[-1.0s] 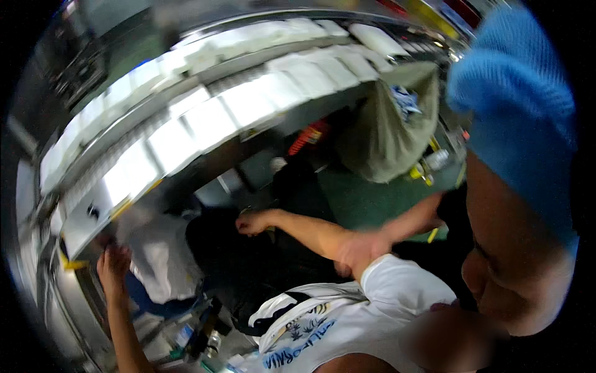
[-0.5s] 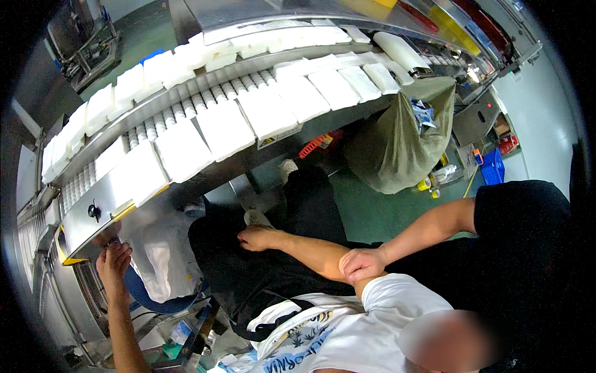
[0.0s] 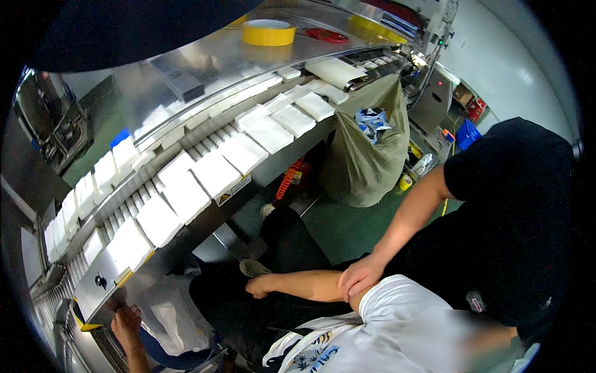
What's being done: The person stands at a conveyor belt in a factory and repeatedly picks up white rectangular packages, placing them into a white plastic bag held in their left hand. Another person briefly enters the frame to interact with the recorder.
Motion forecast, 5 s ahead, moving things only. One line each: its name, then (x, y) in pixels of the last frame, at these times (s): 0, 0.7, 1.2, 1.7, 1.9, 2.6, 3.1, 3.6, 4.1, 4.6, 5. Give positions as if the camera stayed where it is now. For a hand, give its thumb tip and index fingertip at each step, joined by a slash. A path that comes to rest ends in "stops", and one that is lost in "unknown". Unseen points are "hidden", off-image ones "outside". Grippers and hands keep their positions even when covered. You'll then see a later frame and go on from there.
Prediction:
left hand: (118, 306)/(126, 307) (118, 305)/(130, 308) (118, 308)/(124, 308) (120, 307)/(128, 310) (118, 308)/(125, 311) (131, 316)/(130, 317) (119, 311)/(131, 308) (122, 306)/(132, 302) stops

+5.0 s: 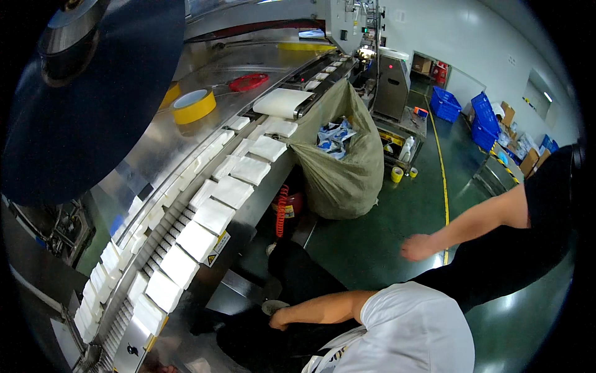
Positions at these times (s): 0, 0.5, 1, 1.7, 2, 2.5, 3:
left hand: (155, 370)/(159, 364) outside outside (164, 366)/outside (160, 371)/outside (163, 367)/outside outside
right hand: (284, 329)/(284, 324) (282, 329)/(281, 328) (280, 329)/(281, 325) (280, 319)/(277, 314) (281, 317)/(277, 313) (294, 308)/(292, 301) (310, 312)/(318, 307)

